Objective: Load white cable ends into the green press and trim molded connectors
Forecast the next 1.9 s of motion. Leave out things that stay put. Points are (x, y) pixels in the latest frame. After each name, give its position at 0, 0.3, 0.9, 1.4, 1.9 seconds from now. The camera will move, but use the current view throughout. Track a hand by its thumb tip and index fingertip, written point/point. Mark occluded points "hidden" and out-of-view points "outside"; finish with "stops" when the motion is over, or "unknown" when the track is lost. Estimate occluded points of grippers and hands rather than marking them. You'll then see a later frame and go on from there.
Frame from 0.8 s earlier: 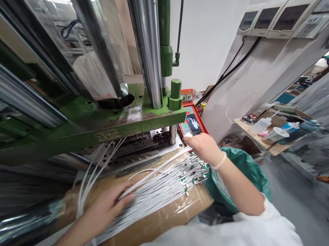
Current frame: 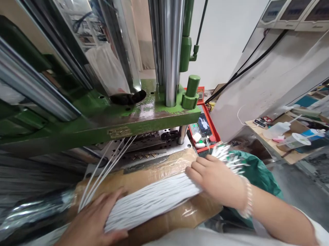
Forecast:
large bundle of white cables: (152, 198) (157, 196) (159, 197) (164, 198) (165, 200)
left hand: (123, 225)/(127, 190) (139, 222)/(144, 185) (140, 201)/(142, 187) (170, 180)/(172, 179) (166, 183)/(171, 182)
right hand: (193, 182)/(187, 171) (188, 200)/(182, 167) (184, 200)/(177, 179) (187, 177)/(183, 167) (189, 160)/(185, 163)

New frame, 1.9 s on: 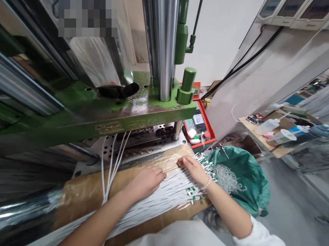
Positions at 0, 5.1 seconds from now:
large bundle of white cables: (159, 198) (151, 198)
left hand: (160, 181)/(166, 179) (125, 198)/(127, 193)
right hand: (184, 158)/(179, 161) (196, 128)/(194, 127)

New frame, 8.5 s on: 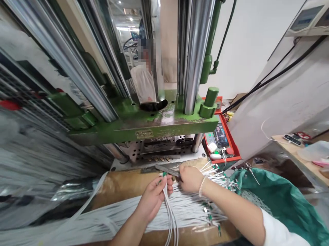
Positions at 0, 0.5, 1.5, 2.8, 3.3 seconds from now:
four white cables with connector ends: (170, 208) (166, 225) (166, 228) (165, 223) (161, 218)
metal connector jig bar: (168, 171) (173, 170) (173, 172) (172, 180) (172, 180)
left hand: (168, 177)/(170, 178) (178, 191)/(180, 198) (181, 195)/(178, 205) (170, 182)/(168, 193) (171, 181)/(166, 192)
right hand: (182, 179)/(179, 175) (178, 178)/(173, 180) (179, 180)/(172, 175) (177, 206)/(169, 177) (176, 208)/(169, 176)

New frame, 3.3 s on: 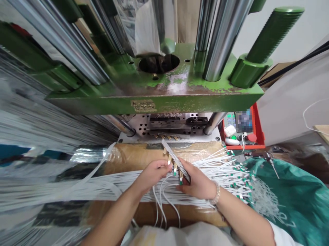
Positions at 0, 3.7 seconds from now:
four white cables with connector ends: (162, 195) (165, 145)
left hand: (175, 164)/(169, 172) (155, 117)/(157, 115)
right hand: (178, 189)/(173, 157) (193, 135)/(182, 127)

